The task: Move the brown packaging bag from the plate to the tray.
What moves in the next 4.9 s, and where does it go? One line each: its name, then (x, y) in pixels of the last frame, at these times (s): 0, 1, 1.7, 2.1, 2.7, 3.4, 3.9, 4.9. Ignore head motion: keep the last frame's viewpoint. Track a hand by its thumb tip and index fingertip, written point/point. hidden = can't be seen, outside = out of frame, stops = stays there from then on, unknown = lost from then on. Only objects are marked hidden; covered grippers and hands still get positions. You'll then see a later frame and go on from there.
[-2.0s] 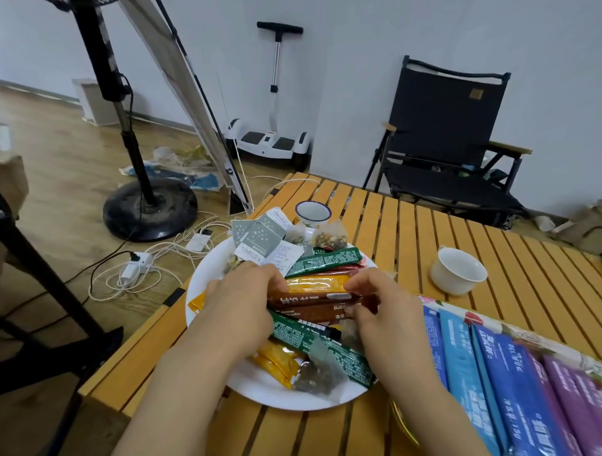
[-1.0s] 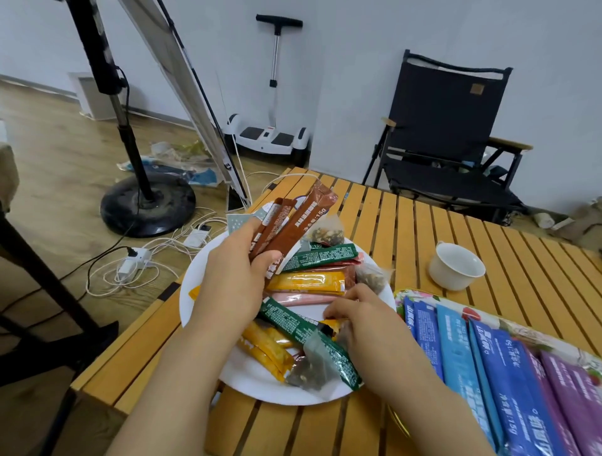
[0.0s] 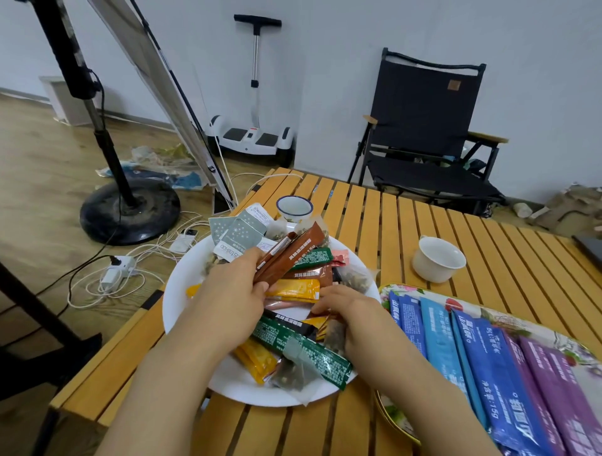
brown stick sachet: (288, 258) (273, 278) (273, 274) (272, 273) (282, 251) (464, 265) (566, 322) outside
brown stick sachet: (274, 252) (272, 267) (271, 261) (268, 260) (271, 241) (368, 257) (420, 301) (468, 341)
brown stick sachet: hidden (320, 310) (325, 313) (329, 308) (340, 284) (481, 323) outside outside
left hand: (268, 271)/(271, 251) (289, 329)/(267, 284) (285, 324)/(268, 277) (286, 322)/(268, 274) (292, 260)/(279, 267) (414, 274)/(409, 290) (456, 284)/(462, 300) (526, 357)/(531, 345)
right hand: (332, 326)/(304, 303) (327, 309)/(298, 297) (330, 313)/(314, 302) (330, 305)/(321, 301) (355, 283)/(345, 273) (515, 360)/(518, 349) outside (594, 334)/(576, 348)

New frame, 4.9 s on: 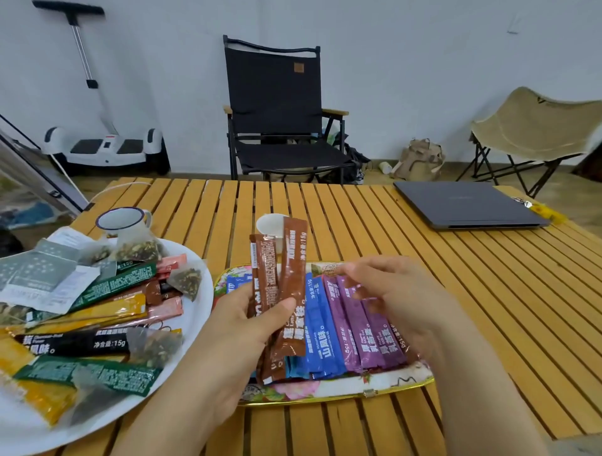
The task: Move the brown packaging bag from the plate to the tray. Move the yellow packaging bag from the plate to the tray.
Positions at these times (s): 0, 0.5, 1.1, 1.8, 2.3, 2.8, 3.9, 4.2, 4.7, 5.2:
brown stick sachet: (292, 287) (414, 293) (402, 315) (398, 317) (382, 321) stops
brown stick sachet: (266, 301) (283, 321) (292, 316) (281, 298) (285, 325) (363, 291) (363, 304) stops
green stick sachet: (87, 374) (87, 374) (87, 374) (87, 374) (87, 374) (87, 374) (87, 374) (87, 374) (61, 376) (101, 336)
left hand: (296, 300)/(301, 288) (293, 306)/(303, 288) (305, 310)/(300, 290) (293, 298)/(283, 286) (255, 298)/(258, 289) (272, 325)/(271, 304) (218, 291)/(238, 282) (105, 314)/(133, 295) (28, 355)/(51, 350) (65, 350)/(72, 321)
right hand: (339, 265)/(335, 278) (399, 262)/(410, 265) (389, 303)/(399, 298) (374, 268)/(372, 269) (287, 304)/(300, 311) (356, 286)/(366, 295) (392, 274)/(398, 283) (235, 283)/(233, 294) (78, 376)/(93, 346) (145, 329)/(145, 322)

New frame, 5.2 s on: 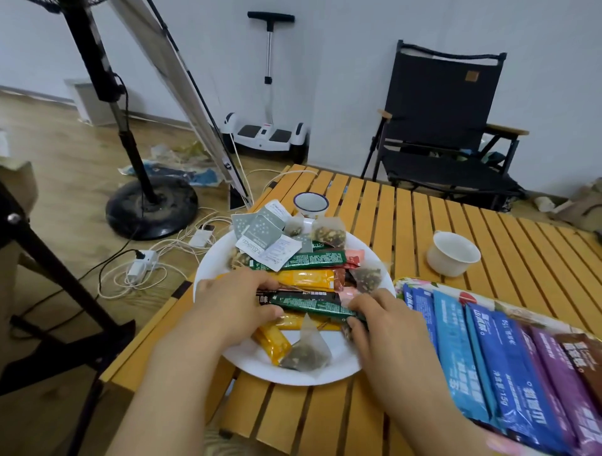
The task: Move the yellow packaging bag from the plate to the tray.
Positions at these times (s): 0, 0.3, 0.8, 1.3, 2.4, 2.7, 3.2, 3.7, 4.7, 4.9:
brown stick sachet: hidden hidden hidden hidden (326, 285) (326, 285) (326, 285) (326, 285) (302, 293) (300, 290)
yellow stick sachet: (296, 279) (296, 279) (296, 279) (296, 279) (300, 263) (297, 249) (281, 210) (250, 217) (257, 252) (250, 250)
yellow stick sachet: (296, 322) (296, 322) (301, 320) (288, 312) (285, 280) (286, 269) (272, 233) (259, 237) (250, 246) (242, 241)
yellow stick sachet: (263, 336) (259, 325) (287, 327) (275, 317) (277, 289) (279, 281) (269, 250) (261, 255) (258, 275) (254, 269)
green stick sachet: (310, 303) (336, 291) (353, 276) (349, 272) (363, 264) (363, 269) (310, 305) (292, 332) stops
left hand: (282, 303)/(286, 281) (244, 324)/(267, 302) (306, 347)/(290, 315) (270, 313)/(284, 305) (279, 277)/(283, 265) (289, 271)/(285, 256) (291, 244)/(281, 228) (274, 246)/(275, 241) (275, 226)/(278, 239) (274, 220)/(270, 227)
right hand: (347, 311)/(343, 303) (364, 296)/(360, 301) (381, 288)/(375, 295) (381, 288)/(373, 293) (390, 285)/(383, 292) (387, 287)/(383, 293) (357, 293)/(355, 298) (370, 289)/(359, 278) (320, 329)/(309, 301) (317, 329)/(303, 309)

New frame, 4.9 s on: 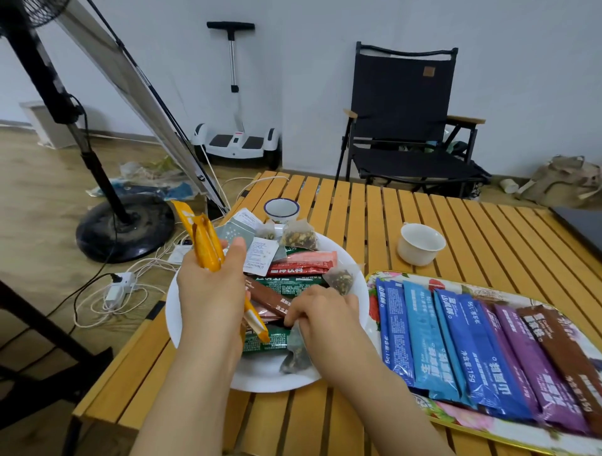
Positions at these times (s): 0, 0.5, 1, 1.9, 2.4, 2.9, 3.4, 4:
brown stick sachet: (269, 297) (273, 262) (598, 338) (601, 369) (565, 341) stops
yellow stick sachet: (216, 263) (189, 253) (411, 294) (393, 290) (285, 277) (247, 299) (228, 283) (228, 284)
yellow stick sachet: (208, 256) (175, 240) (393, 288) (378, 283) (268, 270) (225, 272) (211, 278) (210, 279)
yellow stick sachet: (221, 282) (186, 255) (399, 302) (382, 302) (265, 284) (230, 294) (215, 292) (215, 291)
pink stick sachet: (278, 310) (278, 310) (278, 310) (278, 310) (278, 310) (285, 306) (286, 311) (304, 262)
left hand: (237, 231)/(235, 238) (210, 219)/(201, 215) (424, 252)/(416, 254) (407, 254)/(405, 267) (284, 234)/(292, 241) (260, 260)/(254, 253) (231, 242)/(235, 243) (237, 242)/(239, 254)
right hand: (294, 333)/(278, 315) (323, 287)/(307, 284) (590, 342)/(596, 325) (555, 360)/(589, 359) (400, 294)/(399, 303) (336, 314)/(308, 294) (314, 304)/(306, 292) (329, 266)/(327, 260)

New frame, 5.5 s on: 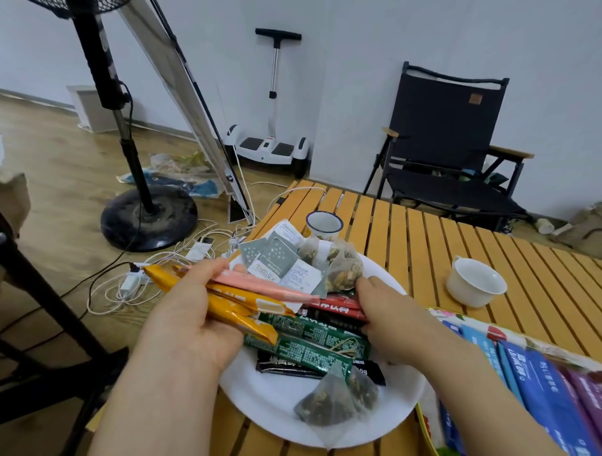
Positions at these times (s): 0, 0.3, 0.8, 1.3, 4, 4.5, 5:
yellow stick sachet: (240, 295) (238, 297) (238, 297) (250, 298) hidden hidden (454, 369)
yellow stick sachet: (212, 303) (209, 303) (214, 301) (222, 300) hidden hidden (421, 345)
yellow stick sachet: (216, 309) (214, 311) (219, 309) (224, 307) hidden hidden (422, 369)
pink stick sachet: (262, 286) (259, 289) (266, 291) (273, 292) hidden hidden (595, 393)
pink stick sachet: hidden hidden hidden (345, 275) (536, 398) (560, 403) outside
red stick sachet: (334, 306) (332, 311) (335, 319) (355, 299) (562, 348) (565, 348) outside
right hand: (361, 316)/(351, 296) (336, 315)/(353, 309) (343, 335)/(352, 313) (367, 307)/(351, 296) (495, 369)/(496, 322) (509, 390)/(518, 329) (556, 379)/(540, 379)

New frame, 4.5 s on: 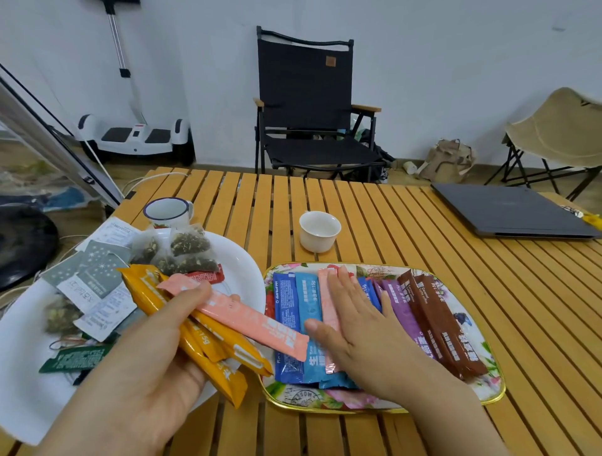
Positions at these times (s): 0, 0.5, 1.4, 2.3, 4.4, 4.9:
yellow stick sachet: hidden (260, 316) (287, 328) (328, 292) (386, 321) (386, 321)
yellow stick sachet: hidden (228, 305) (259, 315) (255, 304) (428, 301) (409, 323)
yellow stick sachet: hidden (231, 326) (257, 337) (250, 334) hidden (275, 318)
pink stick sachet: hidden (285, 305) (362, 321) (373, 325) stops
pink stick sachet: (329, 315) (344, 325) stops
red stick sachet: (336, 270) (391, 341) stops
right hand: (309, 317)/(330, 263) (324, 297)/(316, 301) (346, 318)/(384, 329) (338, 304)/(341, 323) (435, 328)/(444, 345) (412, 335)/(430, 341)

